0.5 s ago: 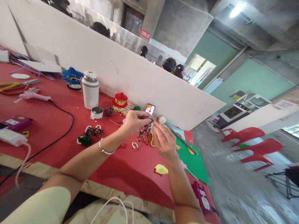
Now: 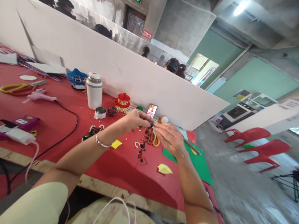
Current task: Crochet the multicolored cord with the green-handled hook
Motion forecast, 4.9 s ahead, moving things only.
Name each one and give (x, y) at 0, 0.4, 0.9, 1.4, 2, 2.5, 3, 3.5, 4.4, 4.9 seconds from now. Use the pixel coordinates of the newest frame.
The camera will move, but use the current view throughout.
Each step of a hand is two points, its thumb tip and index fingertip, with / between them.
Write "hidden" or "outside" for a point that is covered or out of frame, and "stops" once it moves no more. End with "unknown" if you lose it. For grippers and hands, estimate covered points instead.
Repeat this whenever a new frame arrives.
green-handled crochet hook: (164, 128) (170, 129) (169, 135) (170, 139) (173, 139) (165, 144) (162, 139) (172, 141) (177, 143) (181, 143)
multicolored crocheted cord: (144, 143) (145, 139) (142, 131) (141, 151) (147, 149) (154, 135) (152, 143) (152, 151) (146, 145) (145, 146)
left hand: (150, 126)/(154, 123) (149, 128)/(154, 127) (150, 119)/(153, 125) (155, 129)/(152, 131) (154, 139)/(159, 119) (157, 132)/(154, 111) (156, 128)/(150, 104) (155, 132)/(156, 113) (155, 133)/(156, 114) (153, 134)/(158, 118)
right hand: (157, 135)/(152, 129) (168, 128)/(161, 129) (164, 133)/(157, 131) (161, 142)/(155, 141) (169, 139)/(160, 138) (159, 137)/(158, 131) (155, 132)/(157, 127) (161, 141)/(160, 132) (168, 144)/(164, 136) (171, 145)/(166, 139)

